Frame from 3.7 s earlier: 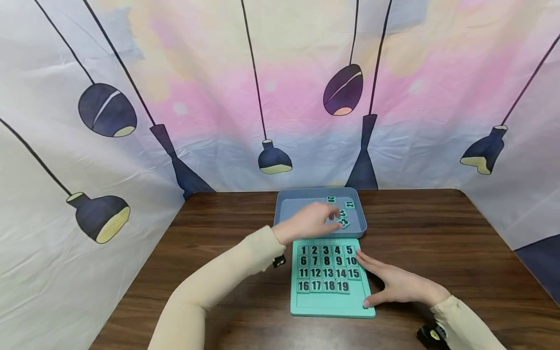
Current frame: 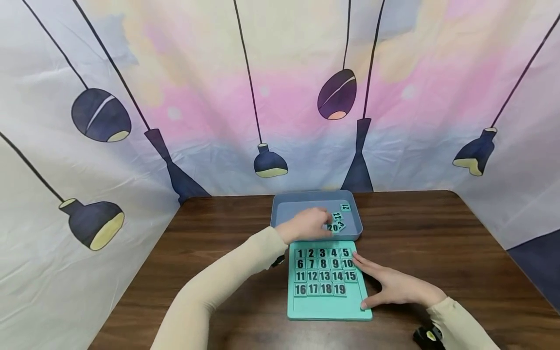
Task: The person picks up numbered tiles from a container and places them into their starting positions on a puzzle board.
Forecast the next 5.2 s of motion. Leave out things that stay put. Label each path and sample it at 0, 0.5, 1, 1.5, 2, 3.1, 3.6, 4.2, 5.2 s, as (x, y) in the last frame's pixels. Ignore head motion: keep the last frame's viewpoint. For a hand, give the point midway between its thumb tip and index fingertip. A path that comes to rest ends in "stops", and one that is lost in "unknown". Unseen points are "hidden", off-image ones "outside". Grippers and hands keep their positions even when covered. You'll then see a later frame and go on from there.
teal number 20 tile: (333, 227) (347, 272) (355, 289) stops
teal number 24 tile: (320, 233) (320, 233) (320, 233) (320, 233) (320, 233) (320, 233) (322, 229) (326, 217) (326, 217)
left hand: (326, 230) (340, 275) (346, 293) (344, 292) (349, 295) (320, 227) (314, 230) (329, 211) (340, 212)

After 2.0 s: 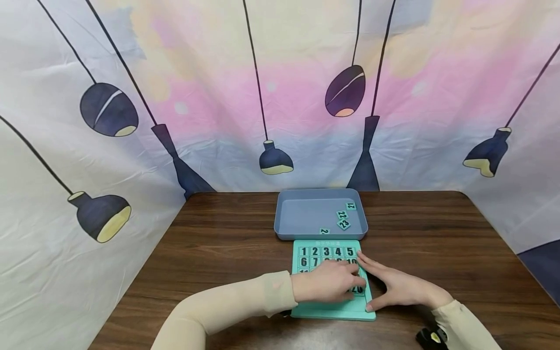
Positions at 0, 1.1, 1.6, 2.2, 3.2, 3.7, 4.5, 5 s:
teal number 21 tile: (351, 206) (351, 206) (351, 206) (351, 206) (353, 207) (350, 202) (326, 206) (311, 261)
teal number 24 tile: (325, 231) (325, 231) (326, 227) (331, 215) stops
left hand: (352, 295) (325, 225) (319, 228) (334, 210) (345, 211) (347, 203) (321, 206) (306, 258)

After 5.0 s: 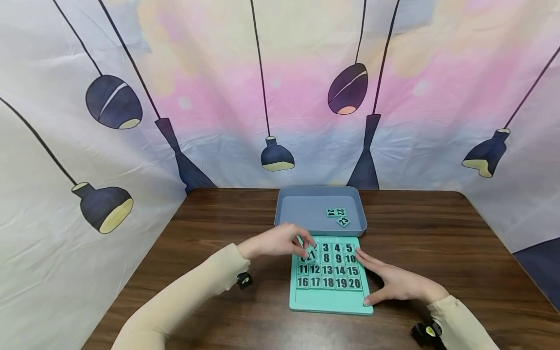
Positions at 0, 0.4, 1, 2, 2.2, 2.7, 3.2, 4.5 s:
teal number 21 tile: (311, 256) (304, 289) (302, 296) stops
teal number 22 tile: (340, 212) (340, 212) (340, 212) (340, 212) (340, 212) (340, 212) (340, 212) (343, 200)
left hand: (305, 253) (301, 285) (301, 293) (304, 273) (310, 241) (334, 195) (338, 205) (338, 198)

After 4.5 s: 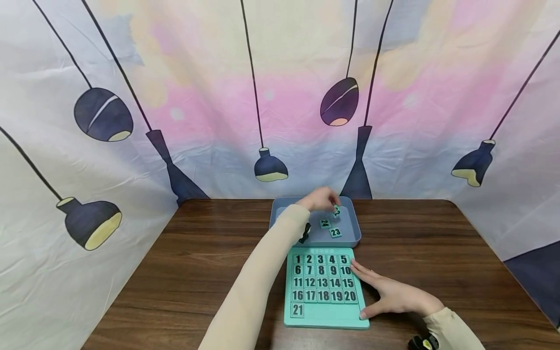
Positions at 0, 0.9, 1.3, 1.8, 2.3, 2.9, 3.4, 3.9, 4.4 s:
teal number 22 tile: (337, 211) (325, 215) (319, 249) (315, 300) (313, 311) stops
left hand: (332, 209) (317, 213) (311, 247) (308, 296) (306, 309) (304, 309) (303, 312) (305, 269) (317, 219)

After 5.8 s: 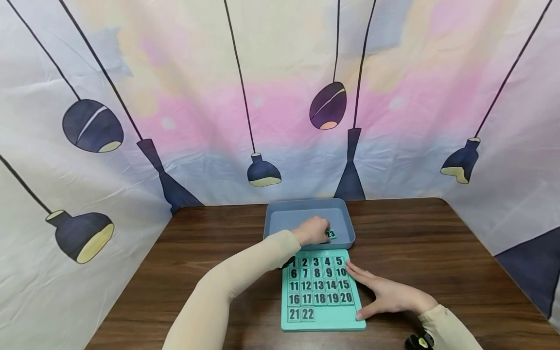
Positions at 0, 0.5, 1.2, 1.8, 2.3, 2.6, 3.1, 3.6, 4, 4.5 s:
teal number 23 tile: (331, 234) (329, 229) (319, 238) (321, 292) (323, 314) stops
left hand: (323, 241) (322, 230) (314, 242) (315, 295) (317, 320) (317, 320) (316, 318) (315, 301) (311, 231) (314, 202)

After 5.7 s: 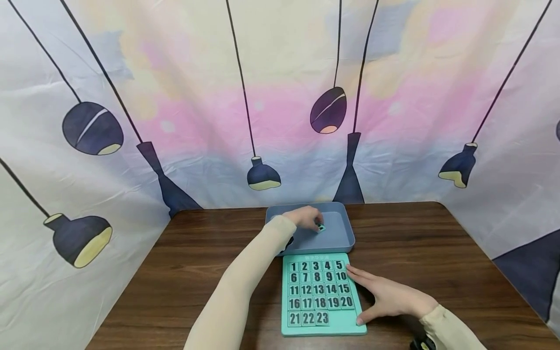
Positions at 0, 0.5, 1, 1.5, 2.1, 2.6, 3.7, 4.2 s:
teal number 24 tile: (320, 227) (316, 227) (316, 216) (311, 229) (328, 253) (345, 295) (342, 319) (341, 321)
left hand: (315, 229) (310, 229) (310, 220) (305, 231) (322, 255) (339, 299) (336, 322) (334, 323)

